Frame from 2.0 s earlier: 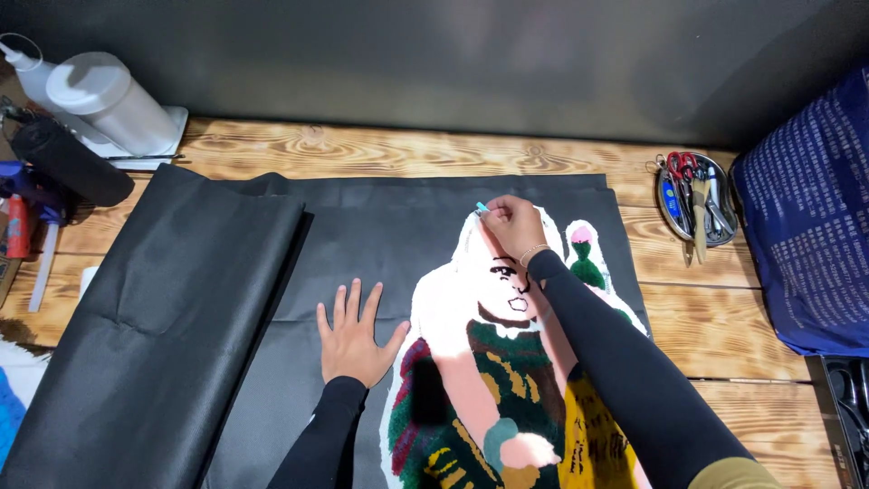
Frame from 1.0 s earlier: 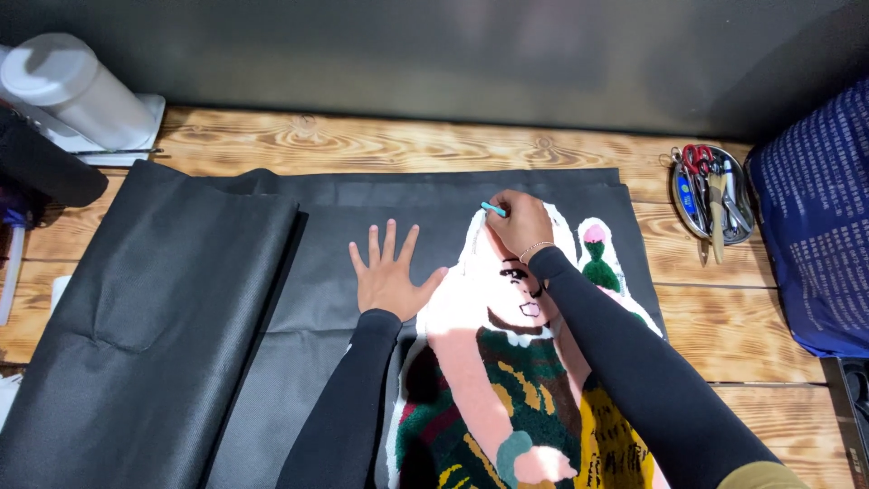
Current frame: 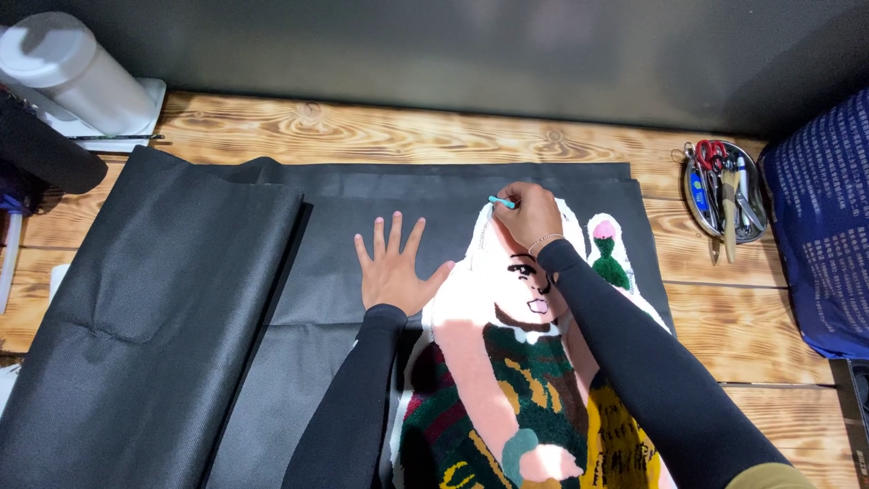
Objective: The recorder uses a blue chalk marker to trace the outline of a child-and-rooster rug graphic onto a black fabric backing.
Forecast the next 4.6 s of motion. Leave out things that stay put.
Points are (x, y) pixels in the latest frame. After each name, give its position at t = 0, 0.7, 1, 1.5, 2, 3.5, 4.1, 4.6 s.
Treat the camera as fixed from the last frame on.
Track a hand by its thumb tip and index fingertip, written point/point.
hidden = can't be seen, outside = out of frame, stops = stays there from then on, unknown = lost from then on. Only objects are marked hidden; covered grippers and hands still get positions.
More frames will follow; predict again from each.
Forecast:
blue chalk marker: (502, 202) (492, 215) (495, 210) (496, 204) (482, 215) (501, 201) (490, 216) (489, 224)
left hand: (450, 265)/(419, 219) (450, 266)/(420, 219) (450, 266)/(420, 219) (450, 265)/(419, 219) (449, 264)/(418, 219) (499, 243)/(471, 209) (425, 253)/(400, 210) (425, 252)/(400, 210)
right hand: (497, 204)/(502, 197) (486, 218)/(491, 211) (487, 213)/(491, 208) (496, 204)/(498, 204) (489, 210)/(496, 212) (501, 206)/(506, 199) (488, 221)/(491, 214) (487, 231)/(489, 227)

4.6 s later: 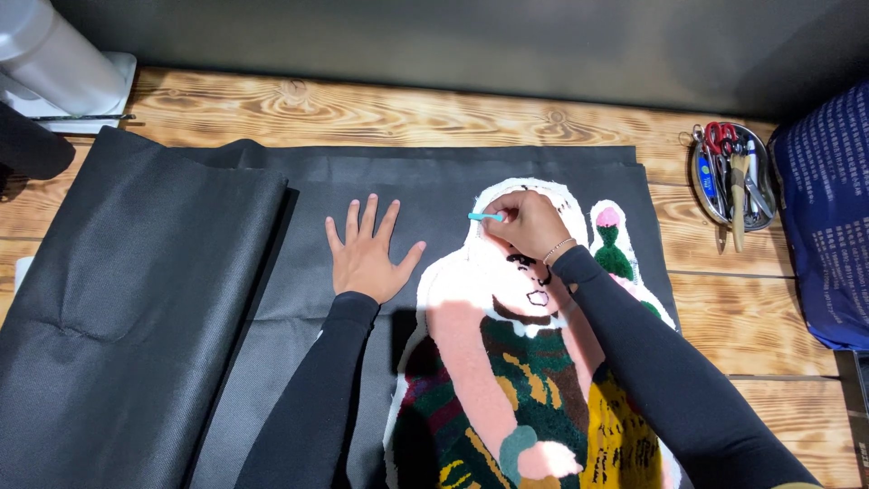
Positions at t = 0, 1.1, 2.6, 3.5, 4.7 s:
blue chalk marker: (487, 217) (480, 237) (446, 267) (424, 290) (448, 266)
left hand: (421, 247)/(394, 202) (419, 247)/(392, 203) (414, 249)/(389, 207) (387, 282)/(376, 247) (374, 311)/(350, 270)
right hand: (485, 225)/(487, 220) (479, 246)/(481, 242) (444, 273)/(450, 264) (421, 297)/(427, 289) (461, 271)/(454, 270)

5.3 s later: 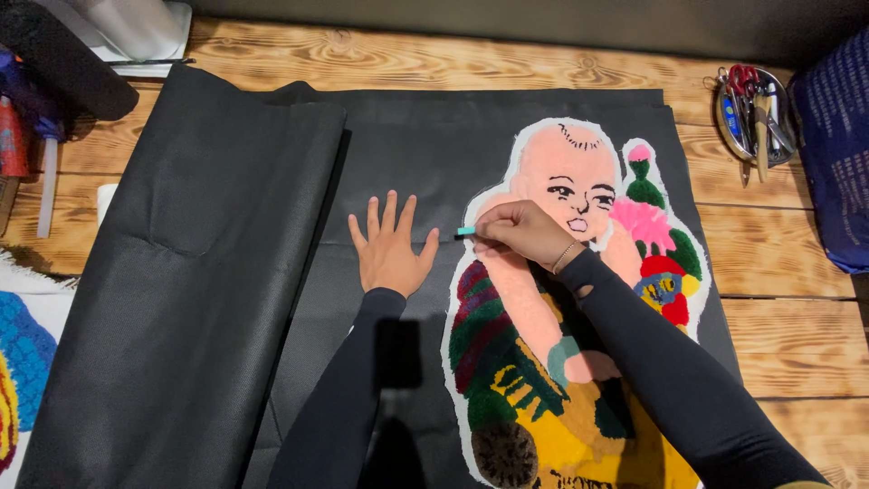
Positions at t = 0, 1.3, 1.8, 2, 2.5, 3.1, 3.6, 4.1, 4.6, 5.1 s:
blue chalk marker: (468, 231) (479, 230) (475, 236) (476, 242) (473, 253) (483, 245) (478, 253) (473, 263) stops
left hand: (433, 232)/(410, 197) (433, 233)/(410, 198) (433, 233)/(410, 198) (434, 234)/(410, 198) (434, 233)/(410, 199) (433, 234)/(411, 202) (416, 297)/(399, 259) stops
right hand: (481, 229)/(475, 235) (480, 237)/(479, 236) (473, 241)/(468, 233) (472, 247)/(470, 240) (469, 257)/(469, 252) (479, 252)/(474, 245) (477, 259)/(476, 246) (473, 268)/(469, 257) (466, 277)/(465, 266) (467, 273)/(467, 262)

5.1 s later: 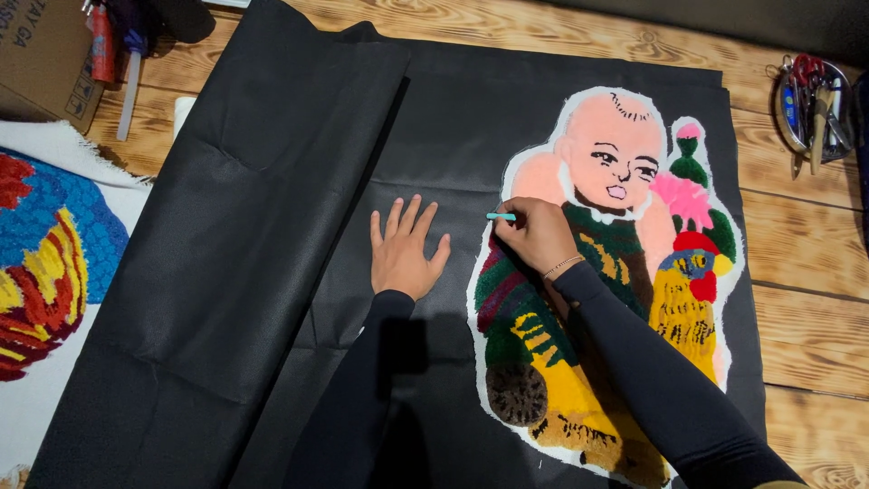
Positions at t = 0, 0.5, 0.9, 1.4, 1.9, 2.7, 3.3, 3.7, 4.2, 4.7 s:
blue chalk marker: (502, 216) (494, 233) (492, 249) (485, 272) (477, 301) (482, 315) (482, 336) (490, 360) (493, 402) (513, 468)
right hand: (500, 221)/(501, 212) (489, 242)/(489, 234) (489, 258)/(488, 250) (481, 281)/(481, 272) (476, 304)/(474, 293) (479, 327)/(475, 316) (481, 348)/(477, 335) (488, 372)/(486, 360) (490, 409)/(490, 396) (508, 485)/(508, 466)

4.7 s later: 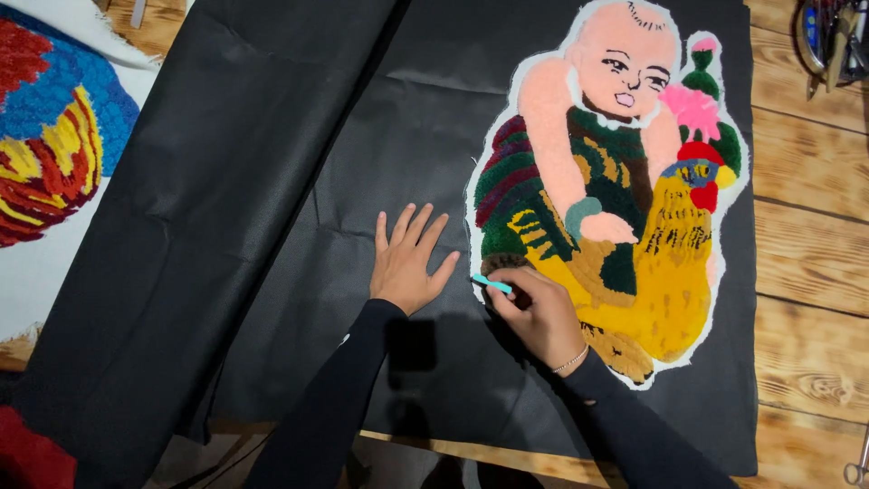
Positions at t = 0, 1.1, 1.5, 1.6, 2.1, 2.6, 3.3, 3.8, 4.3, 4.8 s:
blue chalk marker: (493, 284) (481, 310) (496, 337) (502, 343) (499, 331) (529, 356) (575, 384) (600, 395) (609, 397) (642, 413)
left hand: (455, 259)/(442, 218) (458, 292)/(460, 242) (461, 295)/(460, 243) (465, 300)/(458, 242) (471, 307)/(460, 243) (474, 310)/(463, 247) (483, 311)/(471, 251) (601, 343)/(609, 282) (608, 345)/(620, 290) (613, 347)/(638, 305)
right hand: (487, 297)/(488, 284) (476, 314)/(483, 307) (492, 341)/(501, 336) (497, 347)/(507, 342) (494, 336)/(504, 328) (524, 360)/(534, 355) (572, 388)/(580, 385) (597, 399)/(605, 394) (606, 403)/(611, 396) (636, 417)/(642, 413)

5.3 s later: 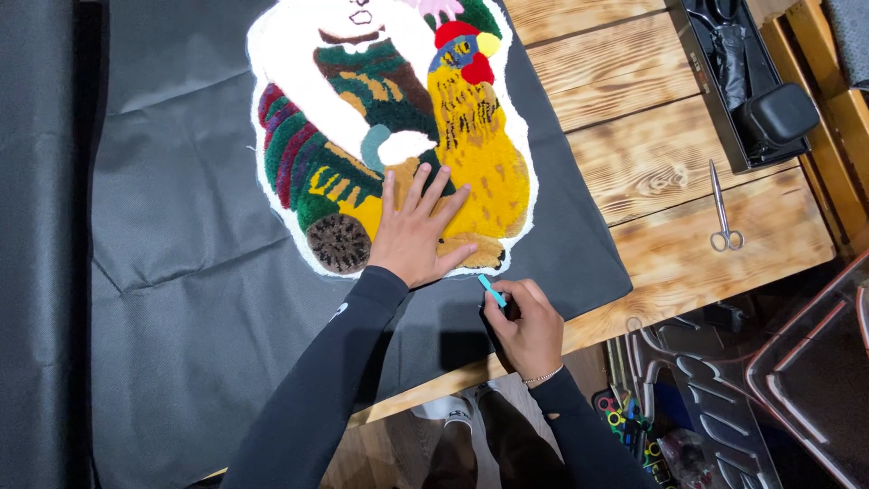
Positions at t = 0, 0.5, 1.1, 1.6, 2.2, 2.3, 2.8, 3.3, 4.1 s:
blue chalk marker: (492, 291) (503, 292) (521, 280) (527, 263) (538, 253) (542, 250) (545, 245) (549, 210) (540, 172)
left hand: (473, 246)/(464, 187) (491, 264)/(475, 187) (493, 272)/(480, 188) (498, 274)/(510, 204) (497, 275)/(525, 206) (496, 276)/(526, 210) (498, 275)/(517, 230) (500, 274)/(520, 224) (519, 250)/(521, 196)
right hand: (487, 296)/(497, 288) (500, 299)/(508, 288) (519, 285)/(526, 275) (525, 271)/(531, 261) (533, 260)/(539, 250) (537, 256)/(544, 247) (543, 251)/(548, 241) (547, 217)/(551, 207) (540, 178)/(544, 167)

